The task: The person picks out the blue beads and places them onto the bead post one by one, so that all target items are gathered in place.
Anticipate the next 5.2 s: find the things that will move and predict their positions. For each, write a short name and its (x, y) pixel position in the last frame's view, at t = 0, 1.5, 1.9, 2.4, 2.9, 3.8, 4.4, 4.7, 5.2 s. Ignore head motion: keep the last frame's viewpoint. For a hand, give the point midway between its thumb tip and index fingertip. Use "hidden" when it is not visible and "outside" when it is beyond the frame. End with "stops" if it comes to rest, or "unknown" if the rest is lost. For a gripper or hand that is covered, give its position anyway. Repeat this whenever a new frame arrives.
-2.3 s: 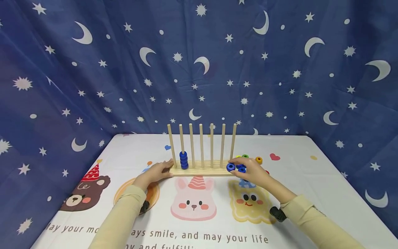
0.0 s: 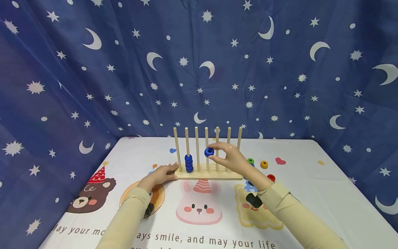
blue bead: (209, 152) (190, 127) (187, 126) (187, 125) (186, 127) (188, 154) stops
right hand: (208, 153) (189, 127) (186, 126) (185, 127) (185, 127) (185, 128) (187, 128) (193, 129) (206, 138)

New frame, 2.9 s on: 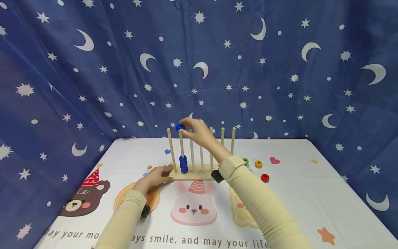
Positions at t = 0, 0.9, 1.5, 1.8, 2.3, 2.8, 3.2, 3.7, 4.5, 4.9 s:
blue bead: (180, 127) (183, 154) stops
right hand: (179, 128) (178, 128) (181, 128) (187, 129) (199, 139) (216, 149) (227, 156) (239, 162) (247, 165) (247, 165)

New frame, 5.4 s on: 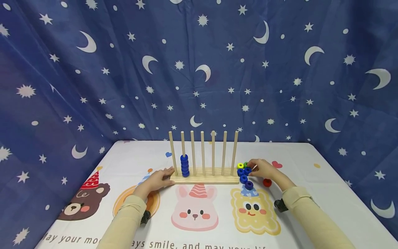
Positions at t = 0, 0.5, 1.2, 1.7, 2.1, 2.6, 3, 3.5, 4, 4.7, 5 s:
blue bead: (248, 171) (248, 171) (248, 171) (249, 172) (249, 172) (250, 168) (249, 167) (246, 169) (239, 173) (226, 174) (221, 173)
right hand: (247, 171) (247, 172) (248, 173) (247, 174) (248, 174) (249, 170) (248, 168) (244, 171) (237, 174) (224, 175) (219, 174)

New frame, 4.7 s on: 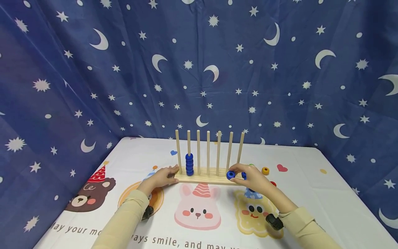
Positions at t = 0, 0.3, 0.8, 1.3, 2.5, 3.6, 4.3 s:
blue bead: (231, 175) (226, 173) (215, 167) (205, 159) (192, 134) (189, 128) (190, 152)
right hand: (229, 176) (224, 174) (213, 168) (203, 159) (191, 134) (187, 129) (187, 130)

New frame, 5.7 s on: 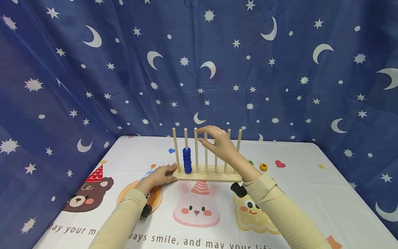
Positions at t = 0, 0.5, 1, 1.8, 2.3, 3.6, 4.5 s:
right hand: (197, 135) (214, 144) (227, 152) (242, 169) (244, 175) stops

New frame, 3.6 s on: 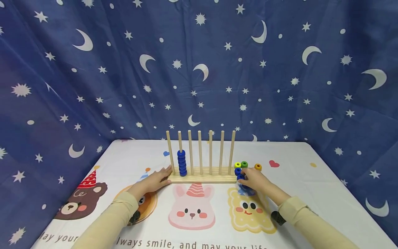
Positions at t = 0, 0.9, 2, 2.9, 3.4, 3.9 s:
blue bead: (241, 177) (241, 179) (232, 175) (223, 176) (217, 177) (210, 170)
right hand: (239, 178) (240, 176) (230, 176) (221, 177) (215, 177) (209, 169)

